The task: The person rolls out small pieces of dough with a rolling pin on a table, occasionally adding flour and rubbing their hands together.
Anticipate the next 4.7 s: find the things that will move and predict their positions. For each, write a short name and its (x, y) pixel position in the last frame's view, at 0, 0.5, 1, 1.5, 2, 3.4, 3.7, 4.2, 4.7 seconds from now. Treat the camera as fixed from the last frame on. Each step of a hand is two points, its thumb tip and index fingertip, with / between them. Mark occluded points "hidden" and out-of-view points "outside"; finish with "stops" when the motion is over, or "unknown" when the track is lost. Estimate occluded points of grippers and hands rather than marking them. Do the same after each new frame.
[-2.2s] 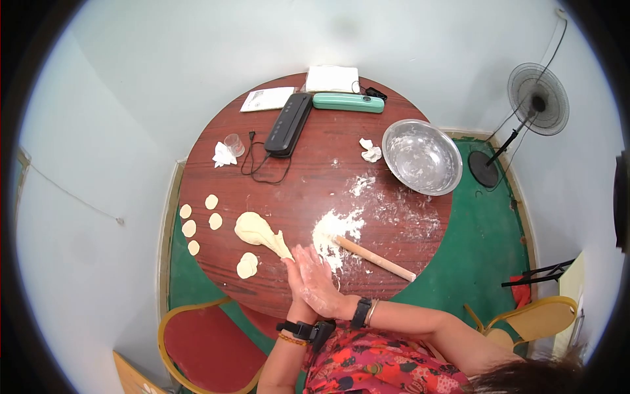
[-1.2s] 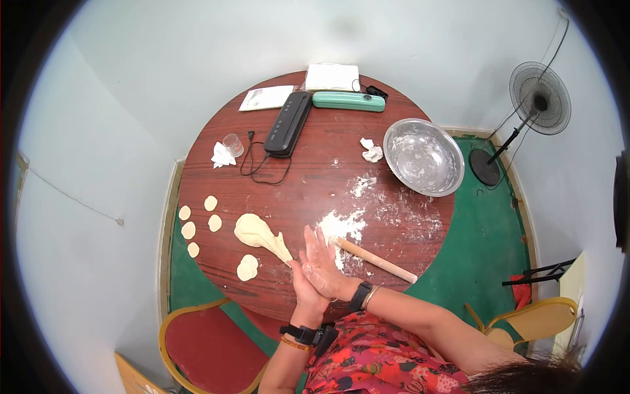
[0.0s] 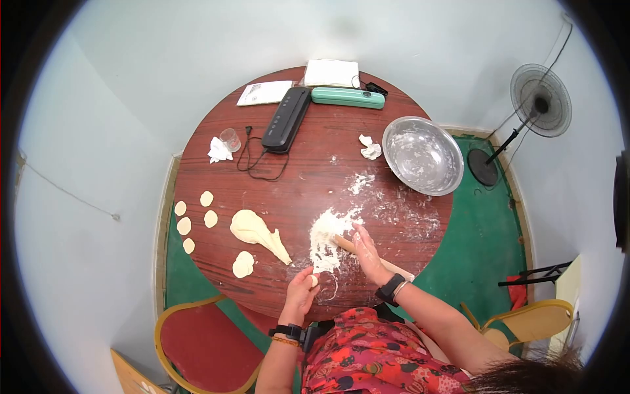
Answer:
wooden rolling pin: (374, 259) (373, 258) (374, 257) (376, 261) (377, 260) (372, 267) (364, 273) (348, 288) (347, 281)
small piece of dough: (312, 281) (313, 268) (318, 271) (316, 264) (320, 264) (320, 284) stops
left hand: (312, 275)/(312, 268) (318, 269)/(311, 260) (324, 272)/(316, 263) (320, 265)/(314, 260) (321, 268)/(318, 264) (323, 286)/(317, 281) (305, 282)/(300, 277) (314, 281)/(304, 269) (314, 265)/(303, 250)
right hand: (356, 236)/(354, 223) (369, 267)/(370, 250) (370, 266)/(371, 250) (373, 267)/(372, 254) (373, 266)/(373, 254) (370, 273)/(367, 261) (363, 280)/(359, 268) (350, 295)/(343, 282) (352, 287)/(347, 276)

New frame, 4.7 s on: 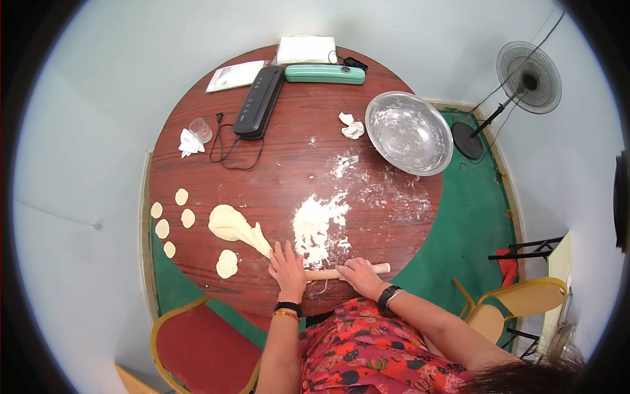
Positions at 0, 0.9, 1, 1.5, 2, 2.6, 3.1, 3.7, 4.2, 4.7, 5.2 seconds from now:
wooden rolling pin: (338, 274) (344, 262) (345, 264) (340, 277) (339, 271) (348, 271) (344, 273) (350, 266) (351, 271) (356, 269) (355, 273)
left hand: (301, 258)/(287, 244) (304, 288)/(306, 281) (308, 291)/(308, 283) (303, 281)/(294, 262) (298, 265)/(288, 247) (315, 293)/(313, 283) (309, 281)/(297, 261) (309, 282)/(306, 273) (318, 288)/(314, 278) (316, 275)/(307, 268) (313, 281)/(310, 280)
right hand: (343, 279)/(337, 267) (345, 270)/(344, 256) (347, 271)/(345, 259) (346, 284)/(340, 269) (343, 278)/(341, 264) (350, 280)/(348, 267) (348, 279)/(341, 265) (348, 273)/(348, 261) (350, 278)/(349, 266) (354, 276)/(354, 262) (355, 281)/(355, 268)

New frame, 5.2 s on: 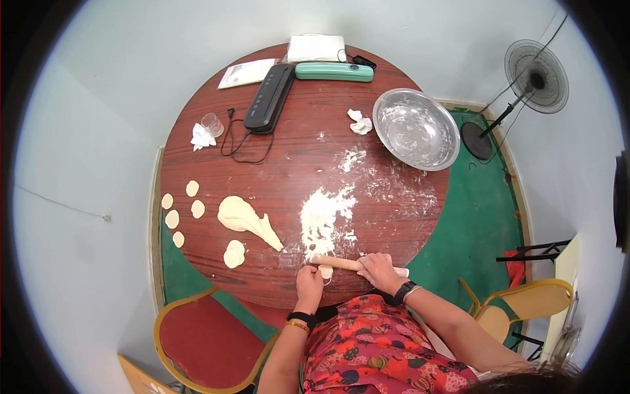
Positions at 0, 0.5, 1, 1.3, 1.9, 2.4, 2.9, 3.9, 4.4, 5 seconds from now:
wooden rolling pin: (360, 266) (359, 270) (360, 265) (358, 262) (361, 255) (370, 261) (373, 258) (353, 269) (351, 262) (358, 264)
small piece of dough: (325, 271) (326, 269) (326, 269) (326, 269) (326, 267) (326, 266) (315, 263) (321, 270) stops
left hand: (318, 273)/(315, 272) (319, 278)/(315, 259) (319, 273)/(315, 256) (317, 270)/(313, 253) (322, 270)/(315, 264) (322, 265)/(318, 263) (309, 265)/(304, 264) (314, 263)/(302, 245) (307, 251)/(291, 237) (330, 289)/(325, 277)
right hand: (360, 274)/(360, 261) (360, 276)/(355, 261) (361, 269)/(354, 260) (360, 265)/(350, 255) (354, 260)/(355, 250) (361, 267)/(362, 255) (365, 264)/(367, 253) (352, 272)/(346, 254) (348, 268)/(345, 253) (353, 272)/(352, 260)

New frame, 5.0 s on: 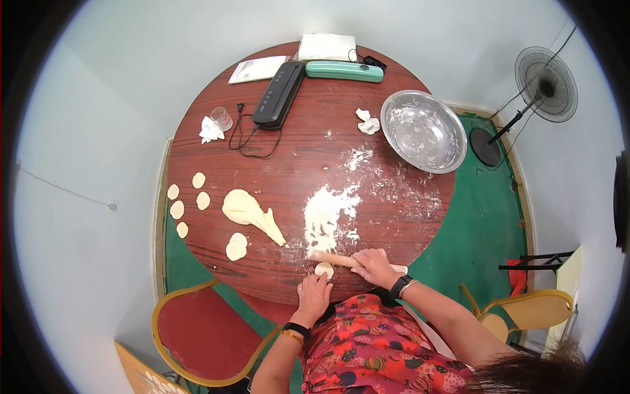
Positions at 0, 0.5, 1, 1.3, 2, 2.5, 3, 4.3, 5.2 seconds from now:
left hand: (329, 287)/(325, 274) (321, 279)/(310, 259) (316, 247)/(305, 227) (316, 254)/(305, 236) (318, 278)/(310, 262) (319, 253)/(310, 233) (318, 261)/(310, 245) (321, 256)/(317, 235) (329, 283)/(325, 271)
right hand: (354, 271)/(353, 258) (354, 277)/(349, 263) (349, 259)/(346, 243) (353, 268)/(351, 254) (354, 281)/(350, 268) (355, 268)/(351, 249) (351, 271)/(349, 254) (355, 261)/(351, 243) (355, 267)/(354, 254)

